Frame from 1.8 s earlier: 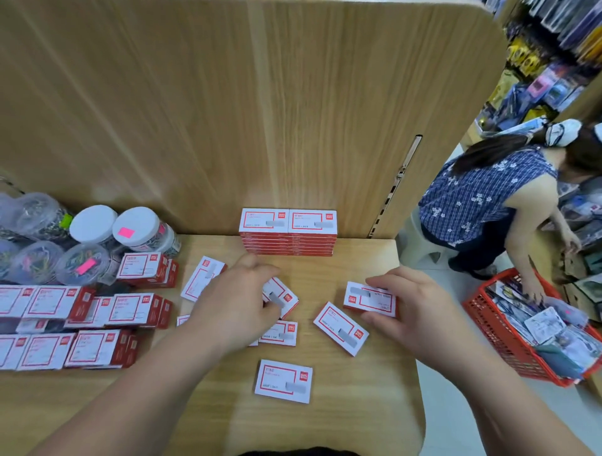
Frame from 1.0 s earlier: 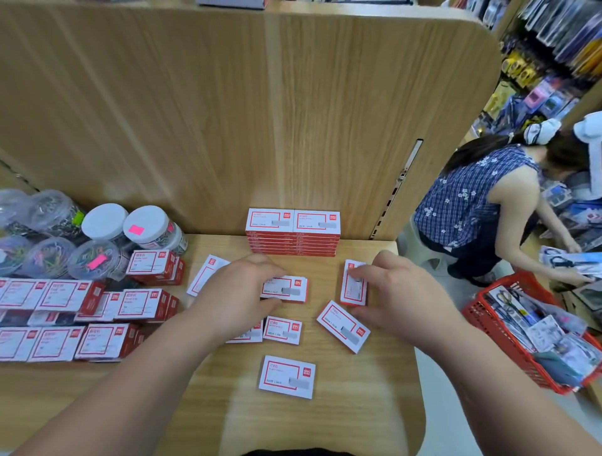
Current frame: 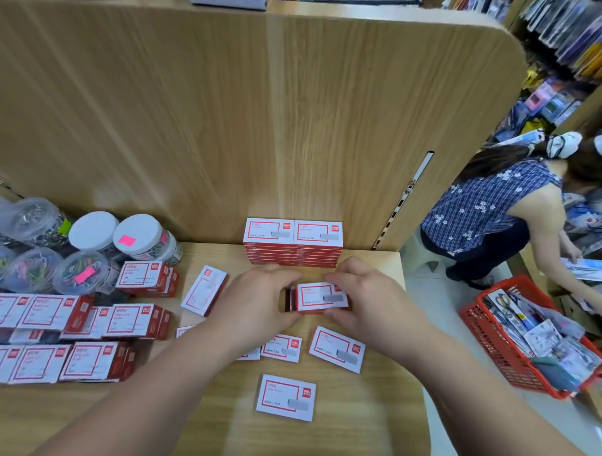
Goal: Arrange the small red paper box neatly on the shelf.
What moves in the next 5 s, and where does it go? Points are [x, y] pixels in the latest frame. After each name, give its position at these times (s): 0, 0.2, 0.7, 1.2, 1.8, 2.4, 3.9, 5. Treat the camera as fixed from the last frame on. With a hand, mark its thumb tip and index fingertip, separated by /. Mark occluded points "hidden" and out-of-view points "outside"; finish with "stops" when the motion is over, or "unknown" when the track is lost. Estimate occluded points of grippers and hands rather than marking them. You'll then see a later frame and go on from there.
red and white staple box: [293, 300] [308, 309] [317, 309] [306, 311] [335, 291] [361, 273] hidden [359, 270]
red and white staple box: [322, 296] [318, 294] [319, 294] [308, 296] [330, 310] [364, 268] hidden [361, 265]
red and white staple box: [337, 349] [337, 349] [337, 349] [353, 328] [332, 296] [366, 253] [365, 246] [365, 246]
small red and white box: [185, 332] [185, 332] [185, 332] [185, 332] [185, 332] hidden hidden [216, 344]
left hand: [303, 312]/[305, 276] [300, 314]/[305, 275] [306, 310]/[315, 284] [291, 310]/[304, 279] [318, 310]/[323, 276] [285, 280]/[274, 275] [262, 280]/[240, 262] [211, 358]/[222, 340]
right hand: [326, 309]/[322, 278] [326, 319]/[327, 264] [328, 311]/[332, 259] [369, 347]/[355, 319] [339, 317]/[336, 276] [371, 273]/[383, 241] [309, 288]/[313, 262] [281, 417]/[296, 365]

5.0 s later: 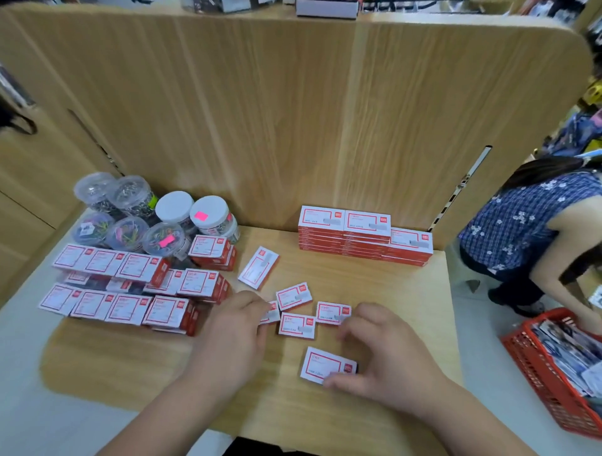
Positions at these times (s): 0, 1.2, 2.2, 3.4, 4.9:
red and white staple box: [328, 368] [375, 230] [368, 221] stops
red and white staple box: [259, 268] [305, 221] [322, 211] stops
small red and white box: [333, 313] [333, 313] [333, 313] [345, 313] [335, 297]
small red and white box: [297, 325] [297, 325] [297, 325] [297, 325] [333, 311]
small red and white box: [269, 312] [274, 312] [274, 312] [273, 320] [307, 305]
small red and white box: [294, 296] [294, 296] [294, 296] [294, 296] [293, 309]
left hand: [263, 326]/[272, 312] [297, 235]/[306, 220] [318, 232]/[301, 214] [275, 336]/[283, 310] [299, 321]/[307, 284]
right hand: [325, 382]/[339, 340] [384, 249]/[396, 222] [379, 238]/[385, 221] [346, 326]/[342, 306] [340, 318]/[339, 288]

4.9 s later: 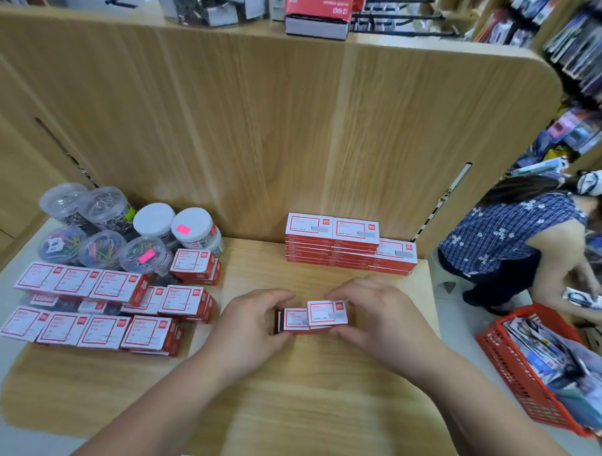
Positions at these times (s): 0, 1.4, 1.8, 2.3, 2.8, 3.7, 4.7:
small red and white box: [327, 313] [329, 315] [383, 276] [401, 241] [400, 234] stops
small red and white box: [325, 327] [328, 329] [380, 291] [396, 253] [398, 246] stops
small red and white box: [296, 319] [329, 333] [383, 294] hidden hidden hidden hidden
small red and white box: [285, 326] [327, 336] [379, 297] hidden hidden hidden hidden
left hand: [288, 335]/[296, 297] [321, 337]/[327, 293] [367, 299]/[375, 262] [358, 257]/[350, 245] [377, 247]/[364, 234] [383, 251]/[370, 232] [310, 245]/[280, 240]
right hand: [330, 332]/[328, 301] [337, 337]/[330, 306] [389, 302]/[386, 270] [406, 263]/[406, 237] [396, 252]/[414, 231] [394, 255]/[415, 232] [382, 254]/[409, 235]

